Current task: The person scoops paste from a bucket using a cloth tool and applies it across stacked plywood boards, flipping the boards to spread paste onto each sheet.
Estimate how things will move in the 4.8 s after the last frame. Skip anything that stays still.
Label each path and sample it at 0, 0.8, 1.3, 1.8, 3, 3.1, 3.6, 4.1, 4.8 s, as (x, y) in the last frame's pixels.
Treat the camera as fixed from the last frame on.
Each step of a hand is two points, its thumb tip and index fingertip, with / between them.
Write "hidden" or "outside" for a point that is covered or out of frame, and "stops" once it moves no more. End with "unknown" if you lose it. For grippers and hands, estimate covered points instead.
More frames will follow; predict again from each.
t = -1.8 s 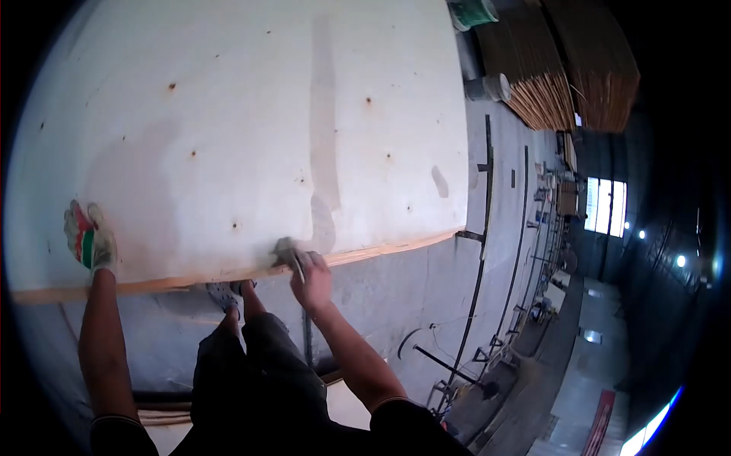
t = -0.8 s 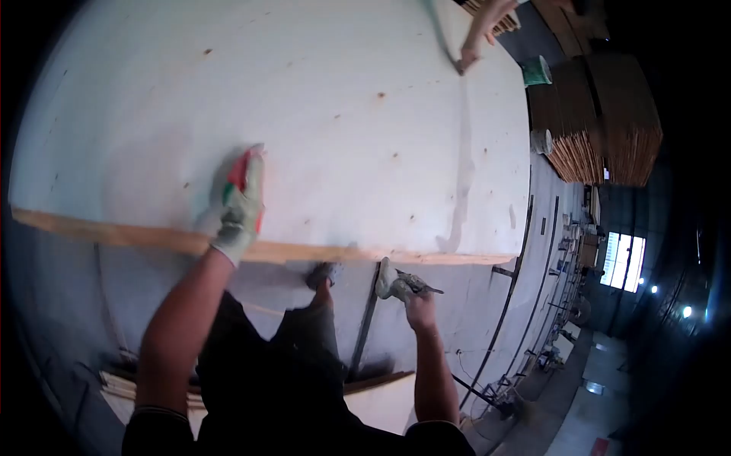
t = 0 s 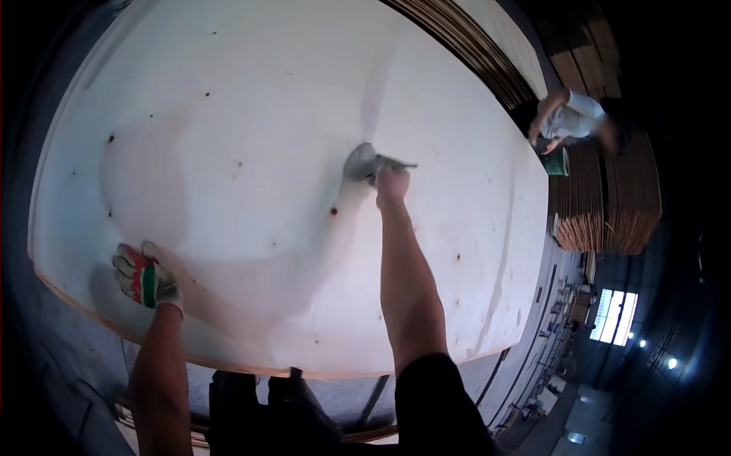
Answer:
paste-covered scraper tool: (370, 164) (260, 380) (453, 282) (218, 419) (37, 117) hidden hidden hidden hidden
left hand: (148, 247)/(120, 247) (161, 287)/(130, 270) (194, 251)/(167, 233) (61, 282)/(72, 274) unknown
right hand: (383, 164)/(378, 162) (284, 389)/(284, 376) (457, 288)/(457, 285) (218, 418)/(216, 405) unknown

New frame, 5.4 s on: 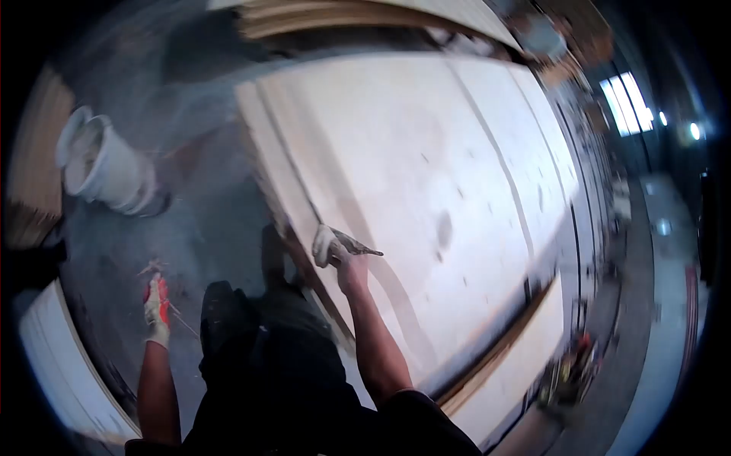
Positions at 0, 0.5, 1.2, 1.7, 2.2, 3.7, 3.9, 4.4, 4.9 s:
paste-covered scraper tool: (335, 245) (71, 101) (249, 32) (267, 49) (274, 67) (145, 93) (114, 117) (134, 143) (96, 36)
large thin plywood sheet: (445, 11) (445, 11) outside outside (311, 10) (283, 82) (625, 117) stops
left hand: (146, 277)/(152, 273) (79, 143)/(82, 144) (223, 10)/(226, 17) (246, 9)/(244, 16) outside (254, 65)/(247, 76) (237, 66)/(235, 76) (134, 113)/(135, 118) outside
right hand: (327, 241)/(324, 234) (71, 106)/(71, 107) (250, 28)/(249, 31) (263, 45)/(263, 49) (270, 64)/(269, 67) (145, 90)/(144, 96) (117, 114)/(116, 117) (136, 140)/(138, 141) (98, 34)/(102, 40)

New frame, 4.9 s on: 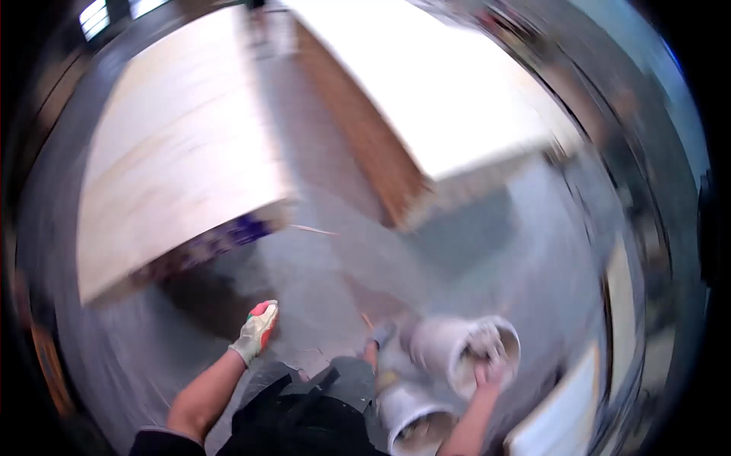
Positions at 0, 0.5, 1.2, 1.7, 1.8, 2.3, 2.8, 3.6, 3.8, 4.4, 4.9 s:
paste-covered scraper tool: (487, 344) hidden hidden hidden hidden hidden (90, 23) hidden hidden hidden hidden

